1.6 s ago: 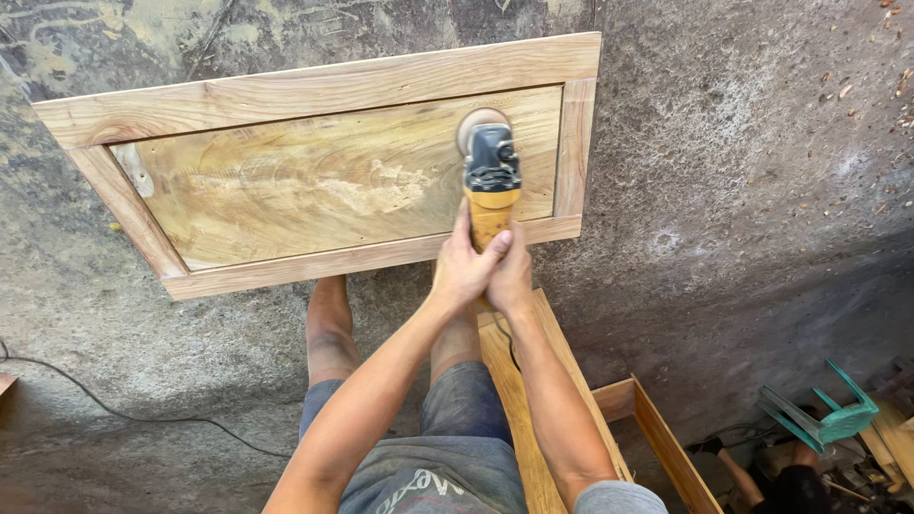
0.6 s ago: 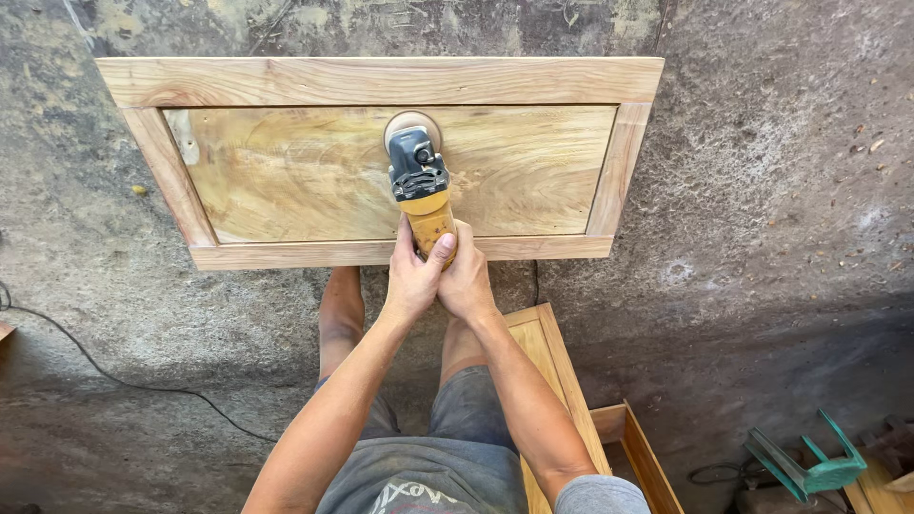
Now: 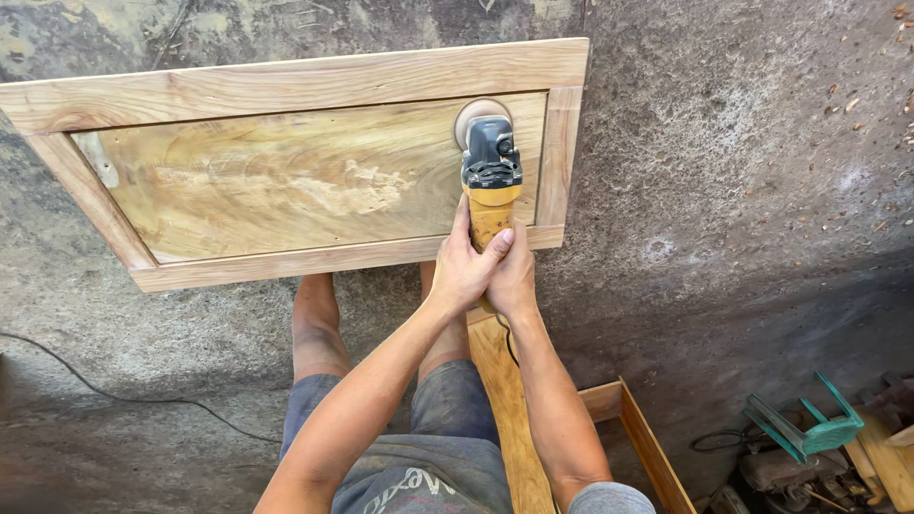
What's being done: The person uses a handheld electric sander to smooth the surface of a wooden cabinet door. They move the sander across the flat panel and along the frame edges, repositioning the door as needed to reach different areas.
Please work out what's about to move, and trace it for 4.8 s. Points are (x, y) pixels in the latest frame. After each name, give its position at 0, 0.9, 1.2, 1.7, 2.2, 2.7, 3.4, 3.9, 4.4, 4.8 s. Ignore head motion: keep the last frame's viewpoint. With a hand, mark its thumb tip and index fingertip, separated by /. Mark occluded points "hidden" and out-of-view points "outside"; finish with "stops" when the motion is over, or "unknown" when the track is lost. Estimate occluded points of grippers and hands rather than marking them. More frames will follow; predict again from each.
yellow and black electric sander: (491, 196) (497, 199) (505, 196) (501, 200) (494, 204) (451, 206) (431, 192) (437, 200) (448, 201) (470, 194)
left hand: (508, 236)/(465, 190) (520, 236)/(479, 190) (529, 232)/(486, 183) (523, 238)/(480, 189) (512, 241)/(466, 193) (483, 236)/(446, 198) (463, 228)/(427, 190) (469, 235)/(437, 198) (473, 237)/(438, 199) (494, 231)/(454, 189)
right hand: (476, 240)/(496, 226) (478, 242)/(501, 230) (485, 240)/(506, 228) (481, 244)/(502, 232) (474, 245)/(496, 226) (448, 244)/(469, 220) (432, 237)/(452, 216) (440, 245)/(458, 222) (441, 247)/(463, 224) (460, 241)/(483, 218)

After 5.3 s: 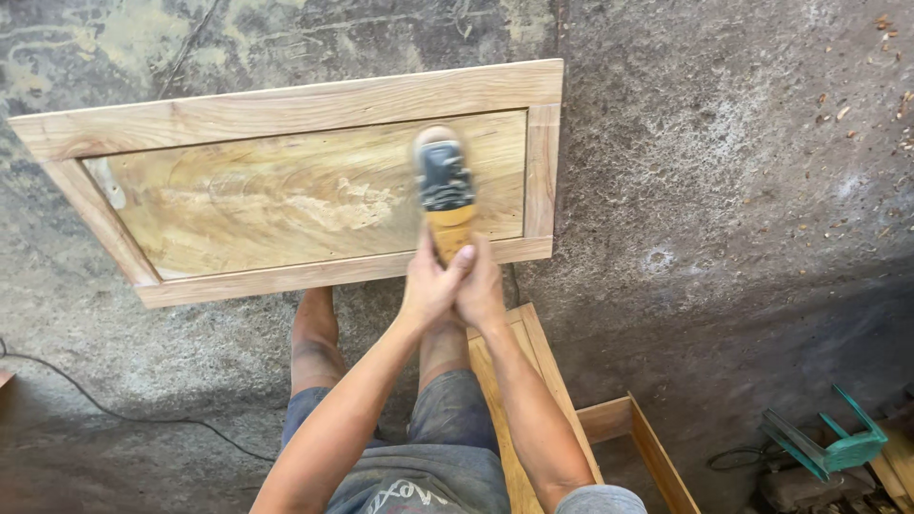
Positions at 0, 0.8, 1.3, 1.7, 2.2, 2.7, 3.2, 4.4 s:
yellow and black electric sander: (450, 216) (270, 231) (237, 239) (215, 245) (348, 239) (243, 237) (358, 221) (396, 223)
left hand: (472, 251)/(439, 213) (278, 262)/(256, 228) (247, 272)/(240, 243) (233, 273)/(230, 249) (356, 273)/(329, 236) (261, 268)/(246, 239) (367, 258)/(338, 220) (401, 263)/(371, 220)
right hand: (446, 259)/(465, 234) (273, 277)/(292, 245) (251, 281)/(270, 257) (245, 286)/(261, 260) (353, 276)/(368, 260) (263, 286)/(279, 250) (362, 264)/(378, 249) (389, 264)/(405, 254)

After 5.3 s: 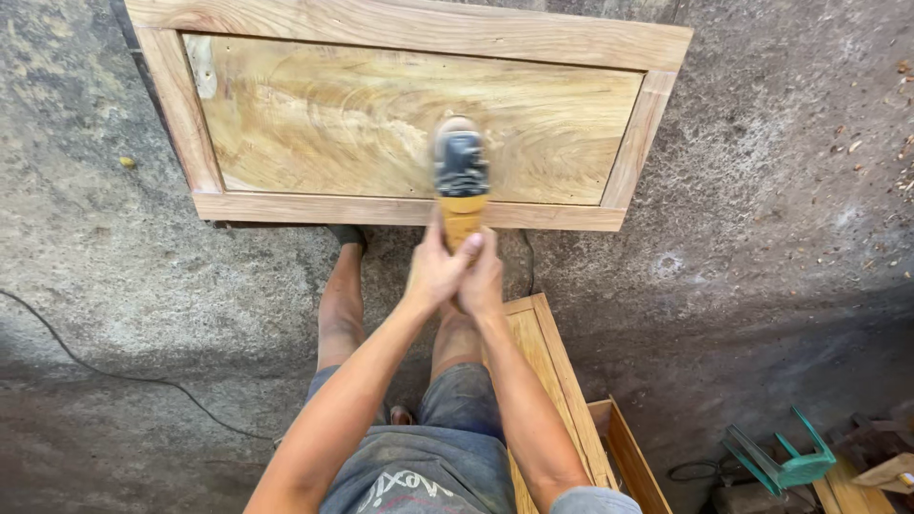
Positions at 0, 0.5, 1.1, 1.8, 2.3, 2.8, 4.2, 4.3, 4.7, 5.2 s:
yellow and black electric sander: (461, 204) (469, 219) (481, 207) (515, 220) (444, 200) (413, 195) (532, 196) (510, 192) (416, 196) (406, 175)
left hand: (479, 238)/(438, 199) (491, 249)/(456, 213) (500, 240)/(463, 197) (526, 252)/(489, 208) (469, 229)/(437, 197) (445, 225)/(419, 196) (444, 202)/(442, 157) (455, 217)/(437, 175) (436, 217)/(414, 197) (433, 196)/(409, 187)
right hand: (458, 240)/(471, 223) (462, 256)/(485, 233) (474, 247)/(490, 225) (497, 254)/(513, 241) (444, 243)/(462, 216) (418, 240)/(439, 217) (493, 238)/(523, 223) (478, 238)/(510, 219) (419, 241)/(438, 215) (420, 222)/(436, 199)

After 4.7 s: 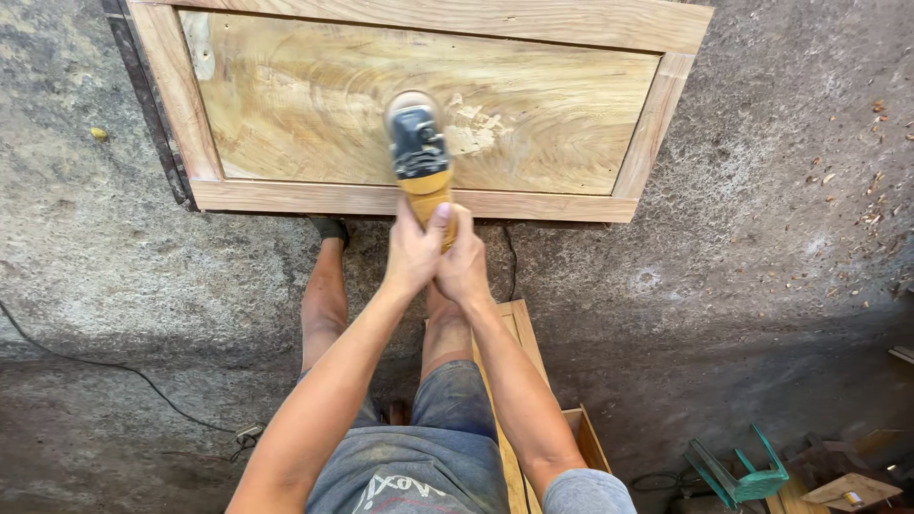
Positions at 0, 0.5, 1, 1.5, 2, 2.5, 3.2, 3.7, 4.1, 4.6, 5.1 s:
yellow and black electric sander: (426, 184) (416, 162) (494, 159) (517, 167) (339, 144) (416, 145) (394, 129) (363, 134) (490, 148) (517, 154) (391, 164)
left hand: (447, 205)/(421, 185) (444, 184)/(416, 175) (510, 185)/(473, 173) (539, 192)/(501, 173) (360, 162)/(335, 150) (435, 164)/(403, 152) (415, 154)/(383, 140) (389, 155)/(360, 139) (506, 171)/(465, 149) (533, 179)/(492, 163) (400, 190)/(377, 177)
right hand: (425, 230)/(446, 205) (428, 210)/(444, 188) (486, 203)/(497, 192) (508, 205)/(522, 192) (345, 198)/(364, 165) (409, 189)/(430, 172) (394, 184)/(413, 164) (379, 193)/(397, 162) (473, 191)/(487, 181) (519, 184)/(505, 180) (388, 205)/(404, 187)

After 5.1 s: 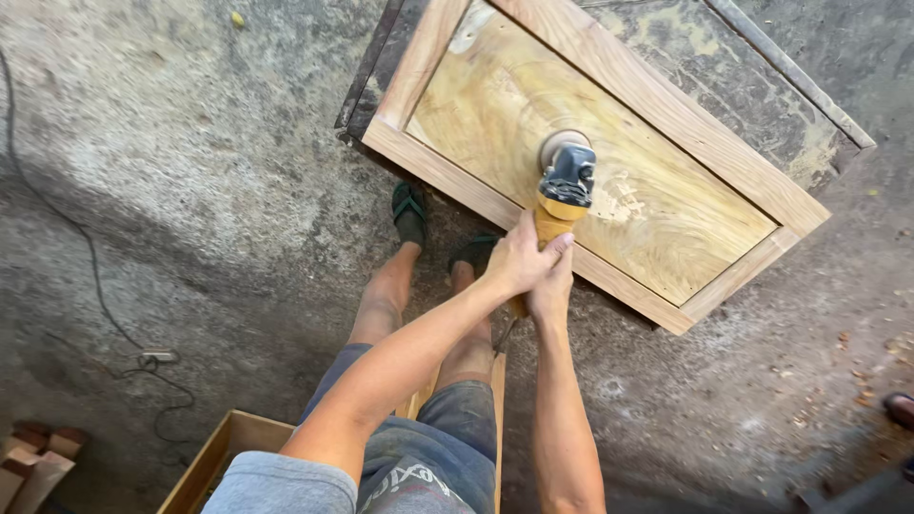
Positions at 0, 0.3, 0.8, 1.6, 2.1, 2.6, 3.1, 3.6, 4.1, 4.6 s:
yellow and black electric sander: (560, 211) (507, 184) (522, 195) (603, 333) (631, 377) (586, 357) (490, 312) (449, 257) (440, 231) (436, 207)
pale wooden cabinet door: (571, 154) (571, 154) (571, 154) (596, 158) (577, 153) (596, 135) (630, 207) (630, 311) stops
left hand: (569, 237)/(534, 214) (514, 209)/(485, 191) (523, 215)/(500, 198) (473, 38)/(425, 23) (394, 143)/(352, 138) (390, 115)/(344, 95) (426, 168)/(400, 155) (437, 292)/(441, 247) (429, 276)/(420, 225) (425, 255)/(413, 205)
right hand: (542, 242)/(551, 232) (492, 223)/(506, 215) (487, 232)/(514, 220) (553, 339)/(571, 335) (585, 388)/(605, 380) (543, 370)/(563, 360) (440, 316)/(465, 308) (403, 265)/(426, 263) (403, 243)/(417, 240) (391, 215)/(400, 220)

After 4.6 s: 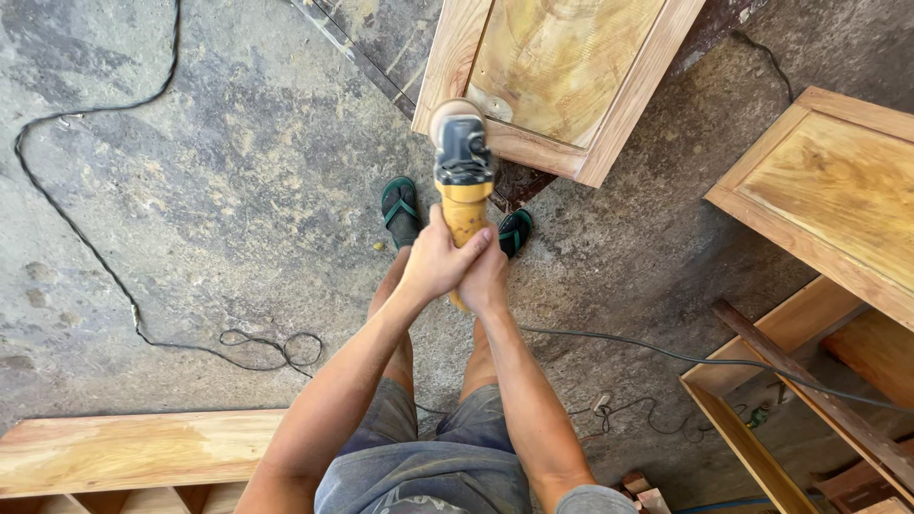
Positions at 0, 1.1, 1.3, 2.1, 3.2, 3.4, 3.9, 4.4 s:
yellow and black electric sander: (464, 193) (445, 186) (450, 190) (497, 206) (462, 200) (460, 193) (473, 204) (482, 197)
left hand: (491, 233)/(453, 215) (473, 225)/(435, 203) (479, 229)/(441, 205) (515, 246)/(475, 225) (489, 239)/(457, 216) (488, 236)/(454, 210) (507, 241)/(469, 213) (517, 236)/(478, 213)
right hand: (450, 240)/(472, 226) (434, 240)/(457, 229) (440, 234)/(462, 218) (472, 245)/(495, 228) (451, 246)/(472, 227) (449, 242)/(472, 225) (465, 247)/(485, 233) (470, 247)/(491, 228)

